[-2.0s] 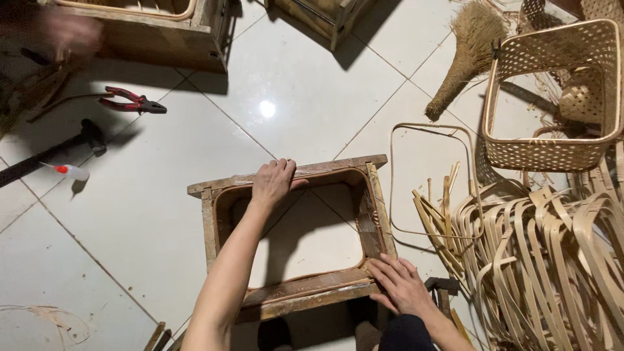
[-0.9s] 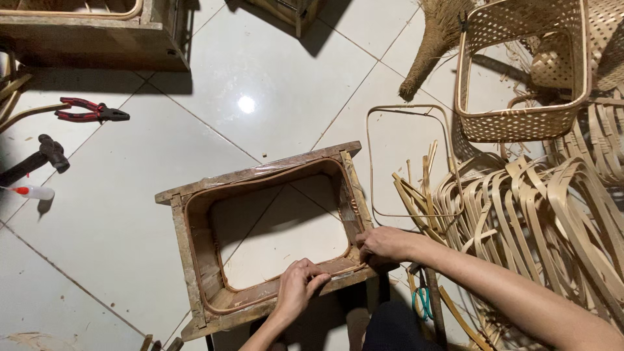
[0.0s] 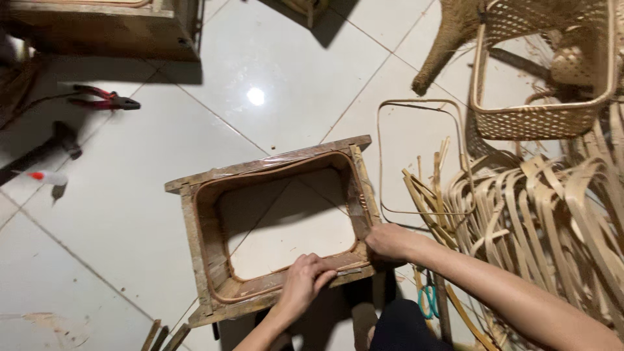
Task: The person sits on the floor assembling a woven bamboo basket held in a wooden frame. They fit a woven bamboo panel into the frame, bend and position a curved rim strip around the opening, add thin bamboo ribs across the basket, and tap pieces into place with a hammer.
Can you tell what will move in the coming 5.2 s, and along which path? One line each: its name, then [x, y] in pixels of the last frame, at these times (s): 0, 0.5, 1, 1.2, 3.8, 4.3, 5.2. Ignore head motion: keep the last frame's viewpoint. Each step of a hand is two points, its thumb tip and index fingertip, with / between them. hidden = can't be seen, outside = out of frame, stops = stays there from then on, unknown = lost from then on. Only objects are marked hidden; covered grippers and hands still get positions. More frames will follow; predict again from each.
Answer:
woven bamboo panel loop: hidden hidden hidden hidden outside [285, 143] [310, 199]
left hand: [335, 275]/[331, 269] [218, 304]/[222, 296] [223, 295]/[222, 291] [222, 305]/[219, 302] outside [280, 241]/[298, 231] [271, 172]/[282, 160]
right hand: [376, 249]/[381, 247] [321, 276]/[318, 267] [322, 271]/[322, 267] [327, 275]/[324, 268] [373, 213]/[353, 197] [340, 148]/[337, 101] [318, 190]/[315, 166]

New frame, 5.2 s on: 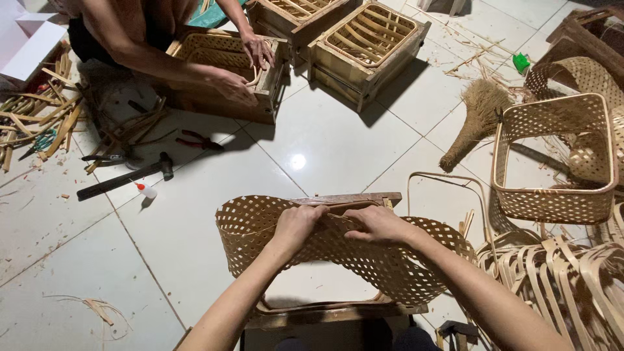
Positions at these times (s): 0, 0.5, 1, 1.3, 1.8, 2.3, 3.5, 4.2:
woven bamboo panel loop: [341, 244] [314, 207] [320, 260] [336, 263] [324, 272] [324, 268] [323, 274] [320, 269]
left hand: [313, 215]/[323, 207] [181, 202]/[161, 176] [215, 259]/[221, 240] [267, 266]/[262, 243] [269, 253]/[252, 257] [310, 260]/[315, 252] [314, 268]/[321, 248] [263, 230]/[260, 204]
right hand: [350, 236]/[348, 217] [331, 220]/[326, 212] [333, 260]/[323, 249] [361, 263]/[349, 252] [326, 264]/[324, 264] [329, 267]/[322, 255] [390, 272]/[383, 252] [328, 241]/[320, 230]

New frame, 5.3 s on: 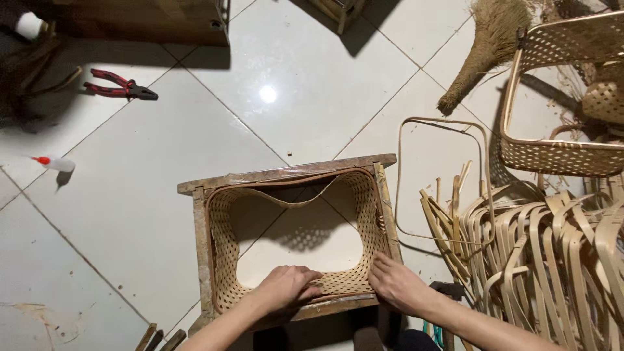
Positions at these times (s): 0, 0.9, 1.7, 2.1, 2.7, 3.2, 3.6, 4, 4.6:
woven bamboo panel loop: [293, 244] [297, 248] [296, 249] [298, 249] [301, 249] [305, 245] [303, 247] [304, 248] [300, 243]
left hand: [321, 289]/[319, 275] [308, 200]/[295, 167] [296, 180]/[299, 165] [290, 185]/[305, 163] [304, 243]/[299, 215] [304, 195]/[295, 165] [302, 189]/[294, 167] [288, 175]/[293, 167] [322, 224]/[318, 190]
right hand: [377, 294]/[371, 267] [294, 210]/[288, 208] [278, 206]/[278, 208] [275, 219]/[275, 219] [303, 256]/[304, 260] [318, 177]/[312, 167] [316, 173]/[316, 170] [297, 227]/[307, 220] [377, 193]/[371, 187]

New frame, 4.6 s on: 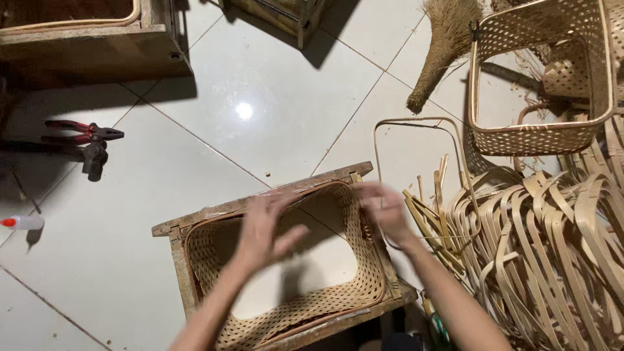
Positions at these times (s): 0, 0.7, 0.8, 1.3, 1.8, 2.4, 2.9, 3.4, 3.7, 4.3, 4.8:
curved bamboo strip: hidden [421, 154] [371, 181] [278, 199] [270, 206] [297, 203] [291, 205] [282, 208] [284, 205] [285, 296] [282, 288]
left hand: [304, 240]/[296, 206] [332, 298]/[330, 253] [321, 277]/[322, 238] [319, 291]/[329, 283] [308, 303]/[313, 295] [300, 287]/[301, 282] [258, 232]/[260, 212] [263, 219]/[263, 222] [259, 214]/[263, 216] [241, 315]/[237, 299] [250, 297]/[243, 297]
right hand: [356, 198]/[351, 193] [482, 240]/[462, 236] [515, 241]/[481, 251] [336, 193]/[333, 186] [323, 184]/[329, 173] [355, 195]/[339, 187] [363, 225]/[340, 198] [349, 243]/[339, 214] [343, 246]/[330, 220] [312, 286]/[306, 286] [301, 283]/[304, 278]

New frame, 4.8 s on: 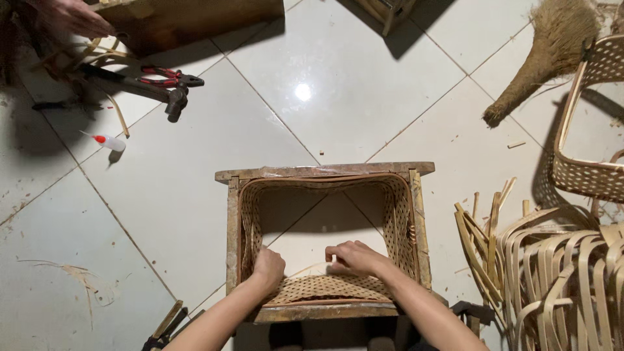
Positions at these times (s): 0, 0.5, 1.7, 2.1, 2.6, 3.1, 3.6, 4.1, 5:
curved bamboo strip: [312, 269] [326, 280] [339, 303] stops
long dark knife with wooden handle: hidden hidden outside outside outside outside outside [500, 337] [479, 285]
left hand: [277, 269]/[271, 267] [318, 300]/[320, 296] [314, 323]/[311, 296] [363, 308]/[370, 299] [362, 305]/[367, 297] [378, 302]/[382, 296] [383, 304]/[388, 295] [383, 297]/[384, 291] [316, 184]/[316, 178]
right hand: [330, 271]/[334, 266] [337, 293]/[337, 289] [447, 302]/[442, 293] [438, 335]/[446, 333] [395, 334]/[408, 326] [443, 316]/[442, 309] [430, 292]/[430, 299] [437, 276]/[441, 276] [430, 228]/[426, 237]

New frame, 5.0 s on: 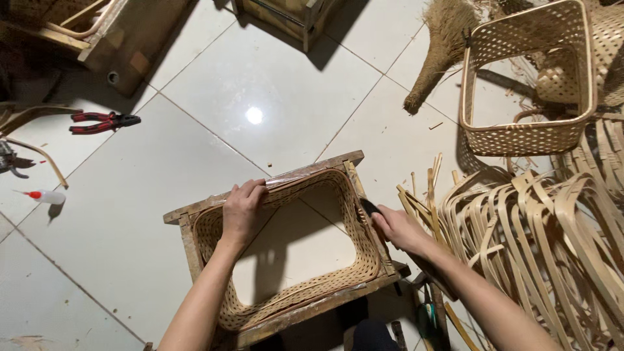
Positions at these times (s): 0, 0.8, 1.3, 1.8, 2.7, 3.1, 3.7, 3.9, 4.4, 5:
long dark knife with wooden handle: [408, 248] [410, 340] [410, 340] hidden hidden hidden hidden hidden hidden hidden
curved bamboo rim strip: hidden hidden outside [501, 215] [303, 154] [282, 161] [286, 170] [284, 169] [276, 155] [281, 172]
left hand: [264, 196]/[264, 190] [306, 306]/[323, 295] unknown
right hand: [377, 214]/[378, 223] [524, 271]/[523, 269] [590, 276]/[605, 273] [464, 237]/[456, 217] [304, 287]/[282, 291] [296, 302]/[281, 298] [341, 210]/[341, 198] [360, 179]/[368, 180] [343, 175]/[349, 170] [362, 205]/[367, 197]

